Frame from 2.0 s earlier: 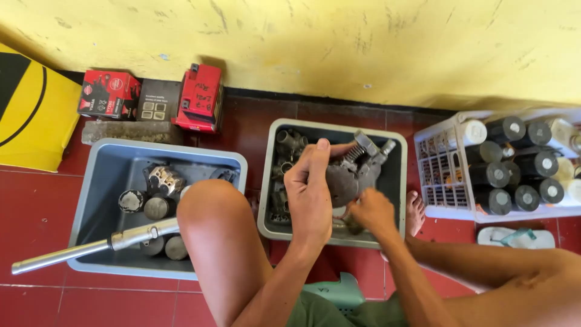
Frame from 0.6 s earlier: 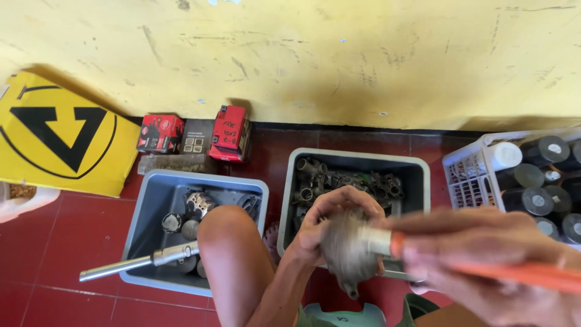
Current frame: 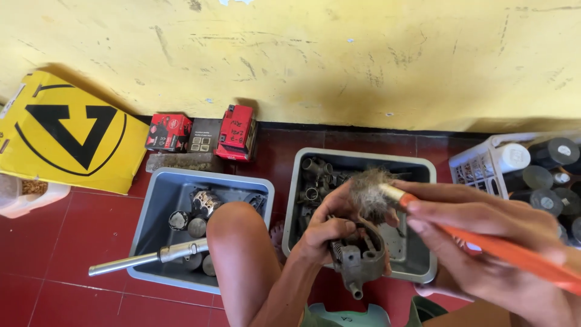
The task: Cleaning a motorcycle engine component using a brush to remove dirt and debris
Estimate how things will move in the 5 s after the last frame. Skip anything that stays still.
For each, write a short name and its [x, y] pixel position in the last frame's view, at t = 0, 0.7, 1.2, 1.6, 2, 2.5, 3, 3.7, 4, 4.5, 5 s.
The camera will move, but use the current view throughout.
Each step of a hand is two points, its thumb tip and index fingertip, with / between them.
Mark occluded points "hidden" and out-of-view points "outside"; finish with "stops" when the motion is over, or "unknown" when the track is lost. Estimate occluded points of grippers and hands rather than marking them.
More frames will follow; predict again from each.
gray metal engine component with spring: [358, 253] [353, 263] [355, 257] [362, 251] [358, 237] [359, 211] [375, 197] [343, 179] [340, 181] [334, 175] [358, 177]
orange-handled paintbrush: [463, 234] [480, 240] [484, 222] [460, 199] [486, 221] [518, 207] [521, 209] [411, 205] [436, 215] [406, 199] [423, 200]
left hand: [355, 231]/[380, 183] [355, 228]/[380, 165] [357, 227]/[367, 150] [363, 225]/[368, 151] [353, 208]/[367, 154] [353, 177]/[363, 152] [388, 206]/[383, 173] [355, 184]/[356, 160] [348, 185]/[356, 160] [343, 182]/[349, 161] [341, 174]/[347, 155]
right hand: [410, 224]/[416, 210] [448, 252]/[440, 227] [479, 223]/[466, 215] [414, 204]/[414, 199] [442, 225]/[442, 209] [483, 206]/[477, 207] [477, 199]/[487, 179] [388, 204]/[393, 201] [394, 209]/[403, 196] [381, 199]/[387, 191] [384, 200]/[393, 190]

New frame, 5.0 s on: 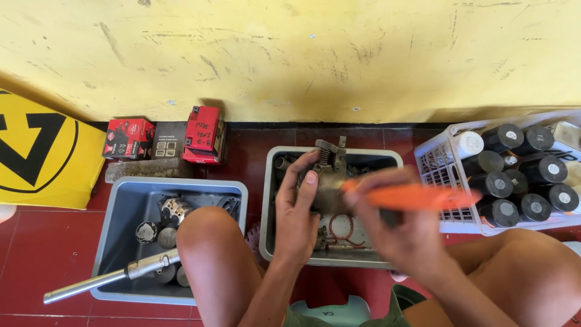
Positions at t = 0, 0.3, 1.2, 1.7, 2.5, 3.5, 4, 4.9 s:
gray metal engine component with spring: [329, 177] [326, 174] [320, 185] [333, 185] [317, 185] [314, 180] stops
orange-handled paintbrush: [390, 196] [397, 183] [414, 179] [446, 170] [424, 169] [399, 179] [401, 177] [403, 171]
left hand: [312, 175]/[317, 156] [329, 190]/[318, 155] [332, 187]/[318, 156] [346, 190]/[333, 161] [327, 186]/[316, 161] [303, 176]/[303, 158] [312, 179]/[307, 161] [299, 172]/[299, 157]
right hand: [354, 199]/[362, 189] [358, 188]/[362, 184] [372, 173]/[388, 168] [399, 153]/[412, 153] [386, 163]/[392, 159] [365, 175]/[377, 184] [370, 176]/[382, 182] [370, 167]/[384, 171]

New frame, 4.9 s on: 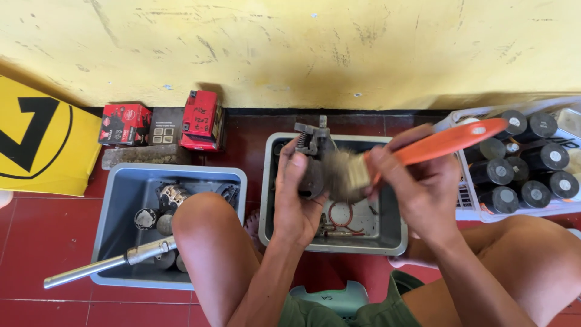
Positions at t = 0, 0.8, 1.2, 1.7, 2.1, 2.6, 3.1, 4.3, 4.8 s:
gray metal engine component with spring: [315, 163] [326, 163] [323, 167] [330, 182] [333, 177] [331, 180] [330, 180] [321, 172] [318, 175]
orange-handled paintbrush: [409, 155] [371, 177] [375, 166] [396, 151] [396, 168] [384, 177] [375, 178] [407, 173] [389, 178]
left hand: [301, 157]/[301, 142] [320, 162]/[315, 156] [318, 160]/[320, 159] [329, 161]/[333, 159] [318, 163]/[333, 153] [317, 163]/[333, 162] [319, 161]/[331, 177] [289, 147]/[324, 146] [283, 147]/[318, 147]
right hand: [375, 151]/[388, 156] [343, 171]/[348, 170] [341, 164]/[351, 170] [359, 143]/[366, 146] [358, 161]/[367, 148] [346, 171]/[356, 158] [343, 177]/[343, 158] [373, 174]/[383, 159] [353, 176]/[358, 159]

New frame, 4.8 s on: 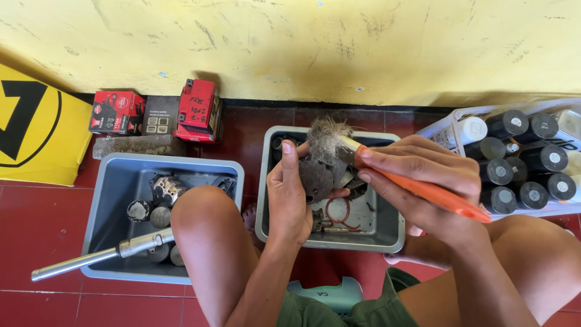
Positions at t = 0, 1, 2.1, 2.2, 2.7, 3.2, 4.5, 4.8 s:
gray metal engine component with spring: [322, 173] [328, 173] [319, 157] [311, 159] [323, 147] stops
orange-handled paintbrush: [399, 180] [391, 177] [381, 197] [390, 183] [383, 178] [395, 164] [382, 169] [380, 170]
left hand: [287, 143]/[323, 143] [294, 145]/[337, 149] [265, 142]/[312, 132] [271, 142]/[307, 132] [311, 148]/[316, 133] [346, 170]/[331, 140] [289, 144]/[315, 130] [287, 145]/[313, 132]
right hand: [361, 176]/[368, 159] [355, 174]/[359, 155] [334, 200]/[337, 185] [351, 185]/[353, 166] [369, 167]/[355, 160] [380, 148]/[375, 153] [371, 158]/[362, 150] [372, 161]/[357, 158]

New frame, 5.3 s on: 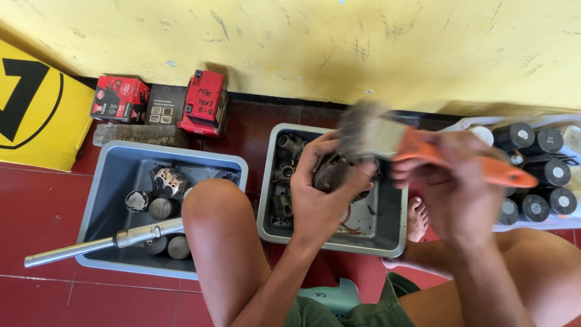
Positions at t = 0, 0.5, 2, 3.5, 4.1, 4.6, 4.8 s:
gray metal engine component with spring: [336, 173] [329, 154] [324, 151] [347, 154] [343, 155] [331, 170] [338, 166]
orange-handled paintbrush: [431, 153] [455, 175] [427, 191] [429, 220] [421, 214] [442, 217] [382, 239]
left hand: [368, 168]/[350, 149] [350, 153]/[332, 132] [301, 149]/[317, 115] [328, 139]/[341, 117] [328, 145]/[329, 115] [302, 144]/[324, 124] [317, 146]/[335, 126]
right hand: [441, 143]/[412, 163] [443, 152]/[443, 149] [412, 181]/[410, 167] [408, 208]/[398, 199] [398, 197]/[393, 210] [421, 200]/[416, 198] [353, 222]/[361, 228]

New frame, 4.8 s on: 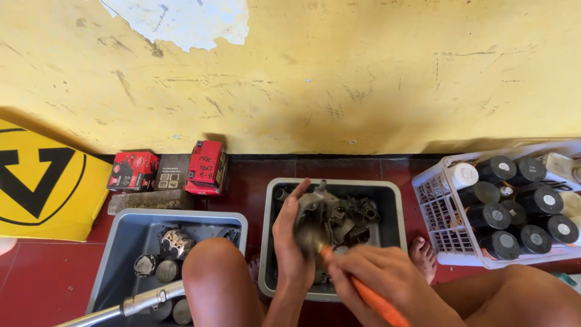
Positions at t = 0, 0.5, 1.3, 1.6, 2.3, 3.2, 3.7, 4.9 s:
gray metal engine component with spring: [315, 216] [325, 216] [305, 202] [316, 211] [309, 203] [302, 216] [311, 218] [306, 249]
orange-handled paintbrush: [354, 282] [395, 228] [362, 256] [381, 245] [379, 243] [403, 247] [393, 239] [407, 266]
left hand: [292, 201]/[311, 180] [305, 211]/[318, 185] [284, 195]/[296, 176] [311, 200]/[315, 182] [310, 194]/[301, 173] [278, 197]/[310, 181] [264, 194]/[308, 182] [280, 237]/[337, 195]
right hand: [327, 267]/[334, 273] [378, 208]/[363, 224] [343, 242]/[341, 256] [362, 232]/[353, 240] [360, 229]/[357, 228] [386, 233]/[377, 237] [375, 227]/[368, 227] [377, 253]/[371, 265]

